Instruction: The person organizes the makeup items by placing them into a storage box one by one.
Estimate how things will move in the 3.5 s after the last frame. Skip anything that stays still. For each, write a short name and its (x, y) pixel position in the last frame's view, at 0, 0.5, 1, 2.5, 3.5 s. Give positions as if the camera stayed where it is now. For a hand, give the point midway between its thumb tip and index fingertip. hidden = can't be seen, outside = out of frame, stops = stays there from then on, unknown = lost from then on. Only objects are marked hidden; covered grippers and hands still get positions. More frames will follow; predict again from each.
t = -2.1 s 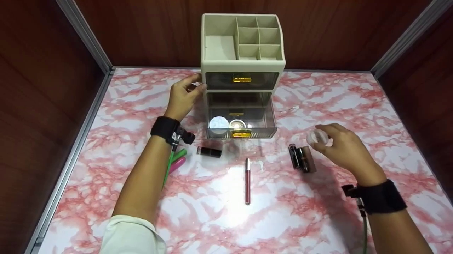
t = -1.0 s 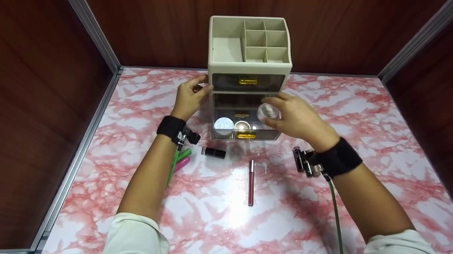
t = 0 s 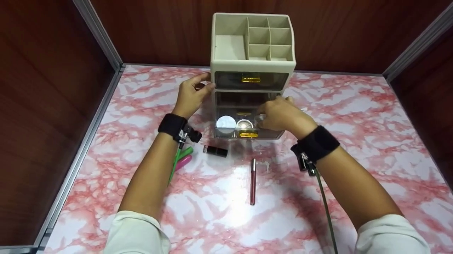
right hand: (259, 117) (260, 118) (264, 121) (285, 88) (288, 75)

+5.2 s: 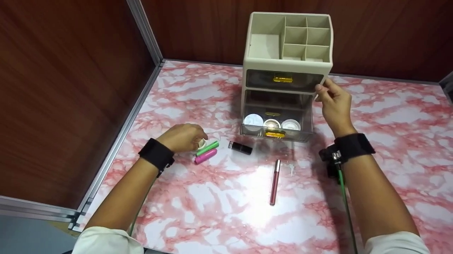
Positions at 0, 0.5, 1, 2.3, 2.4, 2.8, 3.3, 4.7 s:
round three-shade concealer pot: (201, 143) (202, 143) (212, 122) (269, 107) (270, 108) (269, 107) hidden (261, 103)
left hand: (206, 140) (206, 141) (219, 123) (270, 106) (270, 106) (268, 106) (267, 108) (253, 82)

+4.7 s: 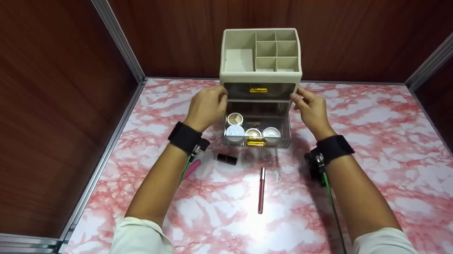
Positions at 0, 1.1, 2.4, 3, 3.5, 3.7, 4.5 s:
clear middle drawer with gold handle: (256, 127) (256, 127) (256, 128) (258, 125) (257, 120) (257, 118) (257, 112)
left hand: (230, 94) (226, 107) (227, 138) (229, 132) (229, 125) (228, 122) (229, 111)
right hand: (296, 87) (300, 101) (292, 141) (293, 135) (291, 126) (291, 124) (290, 114)

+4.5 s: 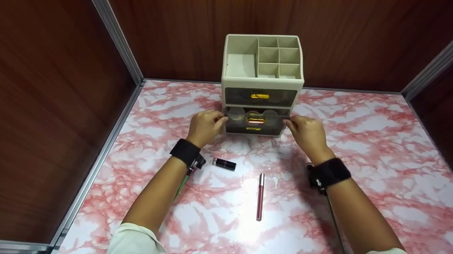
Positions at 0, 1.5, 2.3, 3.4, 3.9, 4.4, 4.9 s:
clear bottom drawer with gold handle: (254, 129) (254, 129) (254, 129) (253, 128) (253, 130) (252, 137) (252, 142)
left hand: (229, 116) (228, 110) (225, 92) (228, 86) stops
right hand: (290, 120) (291, 113) (282, 119) (260, 129) (260, 130) (260, 140) (259, 150)

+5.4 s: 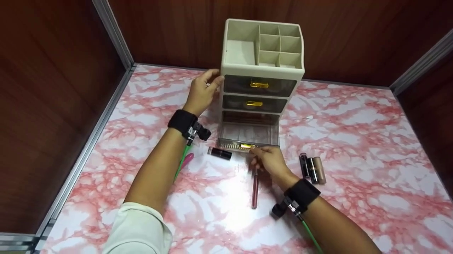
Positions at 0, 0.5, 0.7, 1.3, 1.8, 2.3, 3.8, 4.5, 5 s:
red lip gloss with silver cap: (255, 186) (255, 186) (255, 186) (255, 186) (260, 186) (262, 177) (240, 122) (240, 131) (236, 126)
right hand: (255, 148) (256, 151) (256, 155) (261, 179) (264, 179) (266, 172) (245, 120) (245, 129) (241, 126)

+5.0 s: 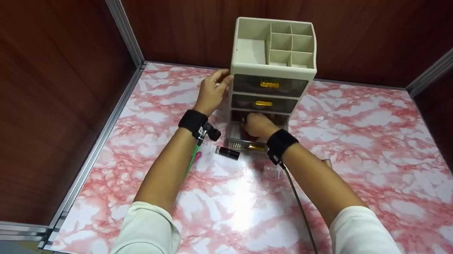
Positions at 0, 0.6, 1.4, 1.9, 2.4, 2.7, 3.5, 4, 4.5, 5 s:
red lip gloss with silver cap: (244, 126) (240, 127) (234, 130) stops
black lipstick with clear tip: (228, 152) (228, 152) (228, 152) (228, 152) (228, 152) (212, 195) (220, 197) (226, 189) (233, 165) (248, 129)
right hand: (250, 125) (244, 130) (244, 134) (244, 133) (220, 171) (222, 193) (219, 199) (225, 191) (235, 167) (251, 130)

